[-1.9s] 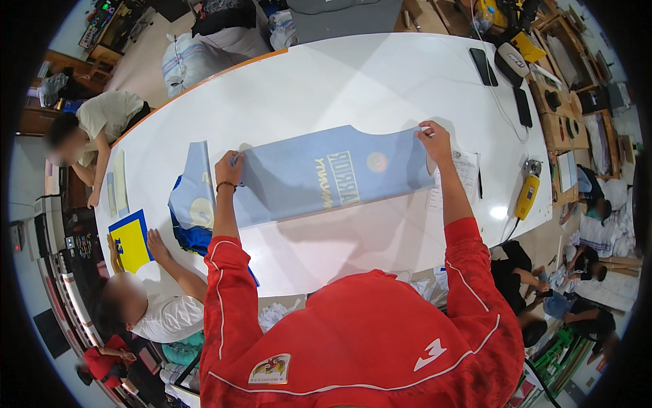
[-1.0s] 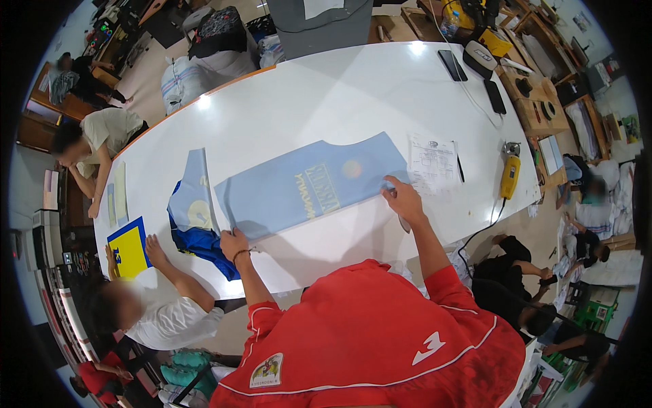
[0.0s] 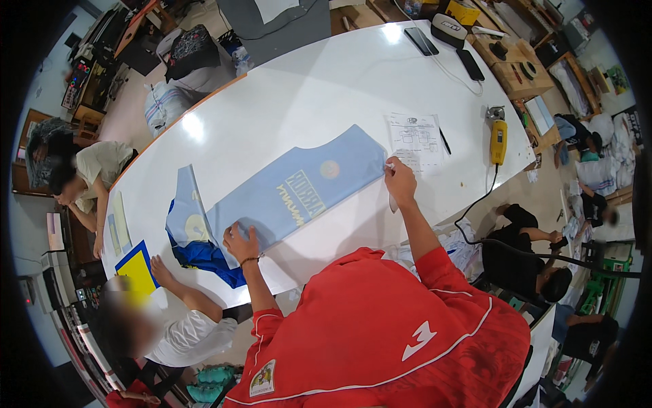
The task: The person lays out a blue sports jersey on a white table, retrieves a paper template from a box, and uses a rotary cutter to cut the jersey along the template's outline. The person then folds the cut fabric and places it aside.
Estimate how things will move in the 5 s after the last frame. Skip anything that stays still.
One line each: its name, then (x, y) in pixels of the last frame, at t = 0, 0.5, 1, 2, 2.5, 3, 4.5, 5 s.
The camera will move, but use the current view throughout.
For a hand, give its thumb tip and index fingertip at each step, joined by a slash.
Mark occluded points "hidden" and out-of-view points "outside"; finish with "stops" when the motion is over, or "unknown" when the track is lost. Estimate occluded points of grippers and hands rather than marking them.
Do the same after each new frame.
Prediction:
light blue folded jersey panel: (297, 191) (297, 191) (299, 190) (297, 192) (302, 191) (306, 187) (306, 193) (311, 190)
small curved paper template: (392, 202) (399, 198) (399, 196) (405, 193) (413, 192) (415, 193) stops
left hand: (251, 229)/(236, 221) (248, 226)/(230, 224) (250, 218)/(235, 218) (265, 210)/(242, 204) (248, 211)/(227, 214) (225, 213)/(222, 215) (238, 225)/(230, 219) (217, 227)/(214, 229)
right hand: (386, 168)/(390, 164) (389, 163)/(395, 163) (389, 164)/(397, 165) (396, 160)/(402, 163) (405, 160)/(412, 163) (408, 159)/(414, 163) stops

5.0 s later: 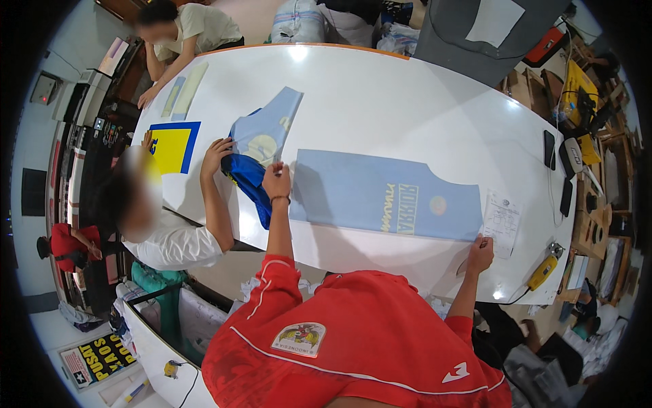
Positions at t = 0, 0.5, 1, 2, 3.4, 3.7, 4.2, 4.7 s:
light blue folded jersey panel: (387, 195) (388, 197) (391, 200) (400, 204) (390, 201) (391, 202) (384, 195) (379, 201)
small curved paper template: (461, 266) (462, 264) (461, 261) (456, 260) (461, 261) (460, 261) (455, 267) (442, 269)
left hand: (286, 165)/(280, 164) (293, 206)/(285, 209) (291, 205)/(282, 208) (286, 203)/(278, 203) (285, 209)/(281, 211) (288, 205)/(279, 203) (292, 171)/(282, 175) (330, 182)/(322, 170)
right hand: (481, 235)/(481, 242) (480, 233)/(481, 239) (478, 234)/(479, 238) (477, 233)/(477, 237) (478, 232)/(479, 237) (477, 232)/(479, 237) (467, 237)/(472, 239) (454, 242)/(458, 245)

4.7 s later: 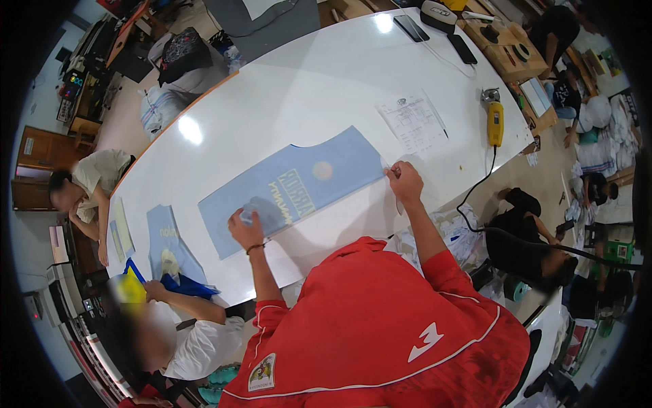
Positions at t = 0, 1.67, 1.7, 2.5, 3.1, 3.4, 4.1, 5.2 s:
small curved paper template: (398, 201) (365, 176) (366, 176) (370, 172) stops
left hand: (253, 212)/(241, 209) (353, 185)/(354, 185) (352, 185)/(354, 185) (363, 190)/(359, 177) (363, 193)/(358, 183) (362, 192)/(358, 183) (361, 197)/(356, 187) (359, 195)/(355, 188)

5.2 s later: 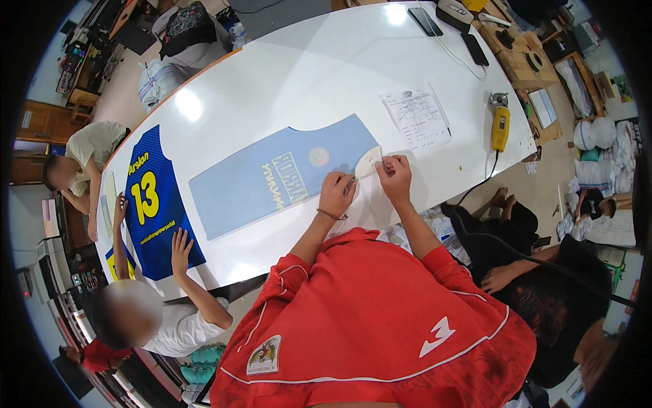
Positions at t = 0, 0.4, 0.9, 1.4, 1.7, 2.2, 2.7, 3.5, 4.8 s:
black marker pen: (447, 126) (447, 126) (447, 126) (447, 126) (447, 126) (438, 113) (442, 113) (463, 99) (471, 92)
left hand: (355, 184)/(351, 177) (354, 187)/(353, 178) (353, 187)/(352, 179) (370, 187)/(372, 173) (375, 186)/(371, 174) (383, 186)/(367, 174) (383, 186)/(364, 176) (384, 187)/(366, 173) (387, 185)/(368, 171)
right hand: (378, 165)/(384, 160) (378, 165)/(384, 160) (378, 165)/(384, 160) (376, 166)/(382, 160) (383, 162)/(388, 155) (442, 125)/(445, 116) (438, 125)/(442, 123) (457, 101)/(453, 100) (467, 89)/(463, 92)

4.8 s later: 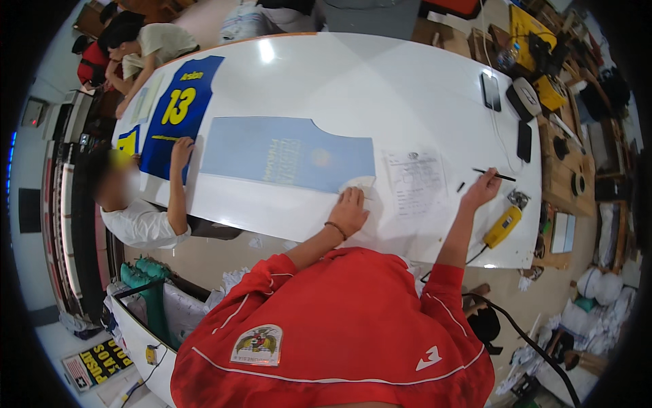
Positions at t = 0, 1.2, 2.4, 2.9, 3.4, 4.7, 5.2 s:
black marker pen: (493, 174) (374, 167) (340, 175) (383, 171) (464, 172) (444, 169) (459, 185)
small black pen cap: (461, 187) (461, 187) (461, 187) (461, 187) hidden (413, 186) (392, 188)
left hand: (368, 214)/(359, 192) (374, 219)/(360, 192) (371, 223)/(360, 195) (376, 220)/(359, 190) (359, 201)/(356, 187) (407, 200)/(408, 180) (388, 193)/(391, 185)
right hand: (492, 170)/(487, 172) (363, 172)/(364, 171) (338, 187)/(339, 185) (383, 175)/(385, 173) (455, 182)/(463, 179) (419, 182)/(414, 181) (425, 183)/(421, 180)

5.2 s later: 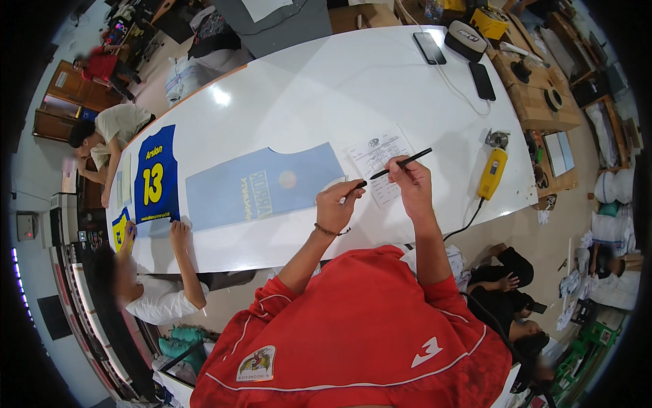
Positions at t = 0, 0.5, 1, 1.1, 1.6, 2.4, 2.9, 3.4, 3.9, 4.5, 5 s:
small curved paper template: (333, 184) (333, 184) (333, 184) (333, 184) (332, 191) (365, 153) (391, 118) stops
black marker pen: (401, 163) (382, 168) (430, 131) (431, 130) (435, 150) stops
yellow electric rotary cutter: (493, 168) (493, 168) (493, 168) (493, 168) (493, 168) (501, 163) (497, 162) (495, 166) (492, 167) (462, 190) (392, 184)
printed white paper form: (381, 160) (381, 160) (381, 160) (381, 160) (385, 160) (432, 125) stops
left hand: (360, 190)/(361, 181) (360, 191)/(362, 183) (318, 200)/(311, 189) (320, 203)/(312, 192) (334, 204)/(326, 192) (376, 156)/(369, 147) (383, 125)/(376, 117) (243, 200)/(240, 199) (276, 167)/(270, 161) (219, 205)/(212, 206) (217, 220)/(203, 237)
right hand: (390, 167)/(386, 165) (368, 178)/(367, 177) (430, 139)/(436, 136) (434, 139)/(444, 131) (409, 160)/(420, 156) (500, 165)/(519, 175) (486, 171)/(503, 176) (488, 166)/(498, 175) (486, 166)/(490, 175) (461, 193)/(462, 184) (400, 195)/(399, 183)

